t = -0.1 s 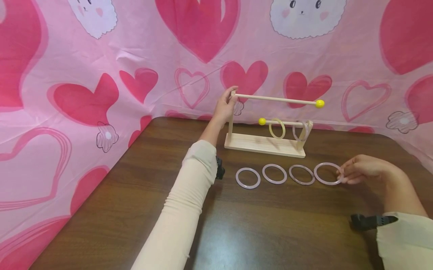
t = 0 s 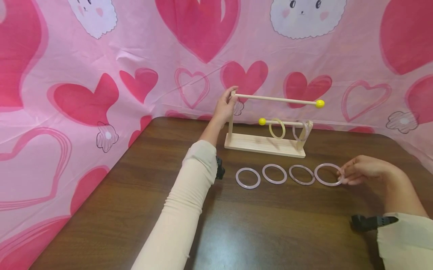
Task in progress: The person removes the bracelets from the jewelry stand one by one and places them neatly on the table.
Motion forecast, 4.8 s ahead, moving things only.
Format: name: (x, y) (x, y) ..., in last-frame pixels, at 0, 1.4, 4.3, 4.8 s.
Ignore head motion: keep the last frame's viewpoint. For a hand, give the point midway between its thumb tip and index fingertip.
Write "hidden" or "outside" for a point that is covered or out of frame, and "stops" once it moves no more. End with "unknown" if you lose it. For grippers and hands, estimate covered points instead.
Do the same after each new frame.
right hand: (343, 178) (348, 178) (312, 147) (298, 140)

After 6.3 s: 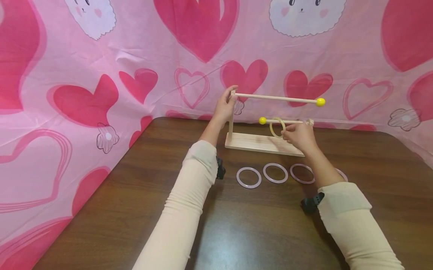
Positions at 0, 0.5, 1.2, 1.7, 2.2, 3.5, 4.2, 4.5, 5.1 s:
yellow bracelet: (277, 127) (277, 128) (276, 125) (273, 124) (271, 123) (268, 123) (278, 120) (284, 120) (293, 120)
right hand: (285, 132) (286, 131) (285, 129) (282, 126) (280, 126) (279, 125) (290, 122) (296, 122) (306, 122)

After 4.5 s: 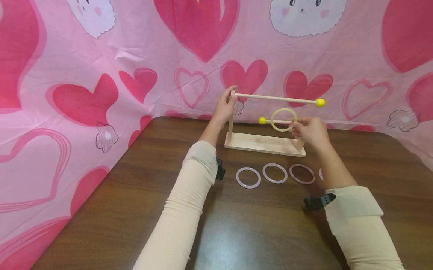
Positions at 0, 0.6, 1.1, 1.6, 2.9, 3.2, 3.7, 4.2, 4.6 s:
yellow bracelet: (283, 120) (293, 120) (299, 123) (303, 123) (316, 130) (317, 131) (319, 135) (321, 139) (323, 141)
right hand: (296, 122) (306, 122) (312, 125) (316, 125) (327, 134) (329, 135) (332, 139) (335, 142) (336, 145)

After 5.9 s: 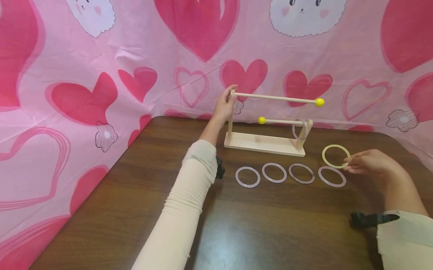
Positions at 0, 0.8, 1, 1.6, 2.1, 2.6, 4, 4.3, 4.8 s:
yellow bracelet: hidden (344, 165) (346, 167) (354, 171) (357, 172) (358, 174) (362, 176) stops

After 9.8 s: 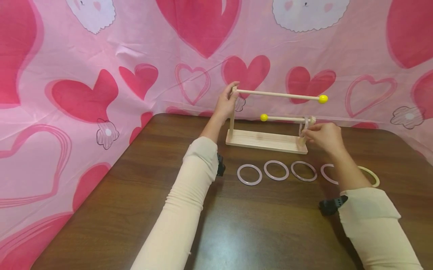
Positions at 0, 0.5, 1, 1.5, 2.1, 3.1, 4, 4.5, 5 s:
translucent pale pink bracelet: (304, 127) (300, 127) (299, 126) (296, 125) (292, 124) (283, 123) (276, 121) (272, 122) (268, 123)
right hand: (308, 131) (309, 129) (308, 128) (305, 127) (300, 127) (292, 124) (285, 123) (281, 123) (277, 124)

